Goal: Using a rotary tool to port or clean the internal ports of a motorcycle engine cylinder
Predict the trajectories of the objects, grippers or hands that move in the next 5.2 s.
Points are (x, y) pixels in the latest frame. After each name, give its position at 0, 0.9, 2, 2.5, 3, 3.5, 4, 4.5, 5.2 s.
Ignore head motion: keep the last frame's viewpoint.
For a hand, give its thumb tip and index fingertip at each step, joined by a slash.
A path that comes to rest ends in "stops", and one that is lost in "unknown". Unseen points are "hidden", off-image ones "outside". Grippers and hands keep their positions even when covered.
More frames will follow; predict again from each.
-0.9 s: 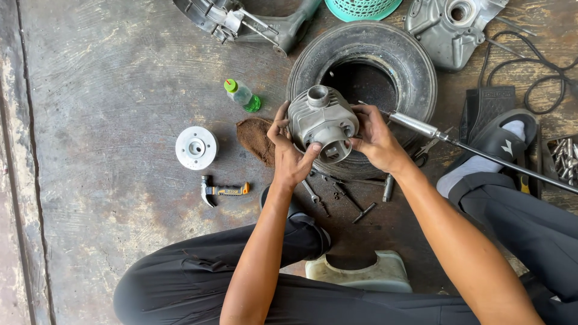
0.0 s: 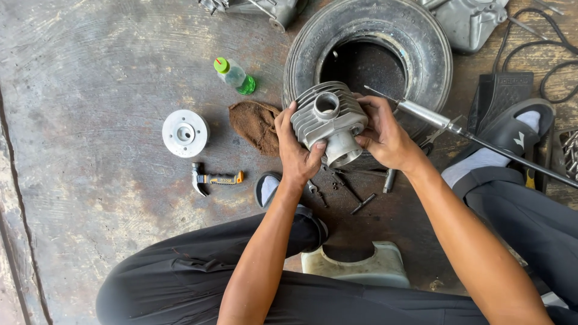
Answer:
finned metal engine cylinder: (328, 123) (309, 110) (307, 112) (308, 117) (309, 118) (310, 120) (311, 125) (317, 126) (318, 123)
flat grey cylinder gasket: hidden (316, 118) (312, 112) (311, 115) (311, 115) (311, 114) (319, 100) (331, 97) (338, 100)
left hand: (325, 145)/(293, 104) (285, 100)/(276, 96) (290, 128)/(278, 109) (326, 150)/(279, 100) (330, 151)/(283, 102) (330, 150)/(280, 100) (332, 157)/(284, 102) (336, 156)/(286, 90) (327, 157)/(302, 91)
right hand: (353, 138)/(358, 99) (337, 130)/(338, 90) (335, 127)/(345, 92) (340, 117)/(337, 88) (340, 113)/(336, 91) (339, 105)/(339, 105) (348, 95)/(343, 97) (362, 95)/(354, 99) (369, 94)/(363, 97)

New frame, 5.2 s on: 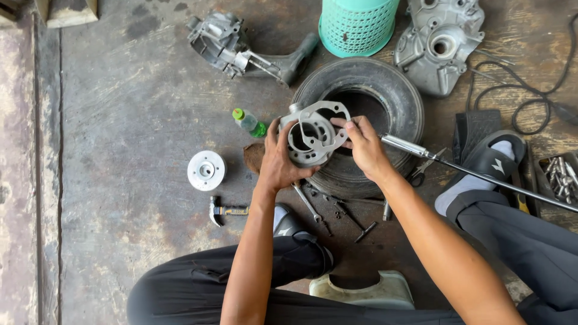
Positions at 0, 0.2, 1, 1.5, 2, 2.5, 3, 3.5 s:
finned metal engine cylinder: (307, 139) (300, 140) (266, 168) (251, 184) stops
flat grey cylinder gasket: (324, 125) (317, 126) (297, 149) (303, 135) (298, 134) (298, 132) (314, 128) (316, 129)
silver flex-shaft rotary tool: (405, 146) (405, 146) (405, 146) (405, 146) (391, 148) (398, 128) (444, 164) (438, 177)
left hand: (318, 172)/(296, 119) (311, 154)/(290, 124) (280, 170)/(255, 160) (282, 154)/(275, 144) (291, 153)/(291, 151) (294, 159)/(289, 141) (310, 160)/(280, 146) (312, 158)/(306, 152)
right hand: (347, 120)/(344, 123) (340, 119)/(336, 123) (317, 142)/(315, 142) (328, 128)/(327, 130) (376, 145)/(388, 125) (391, 134)/(402, 122) (434, 174)/(442, 146) (448, 165)/(450, 163)

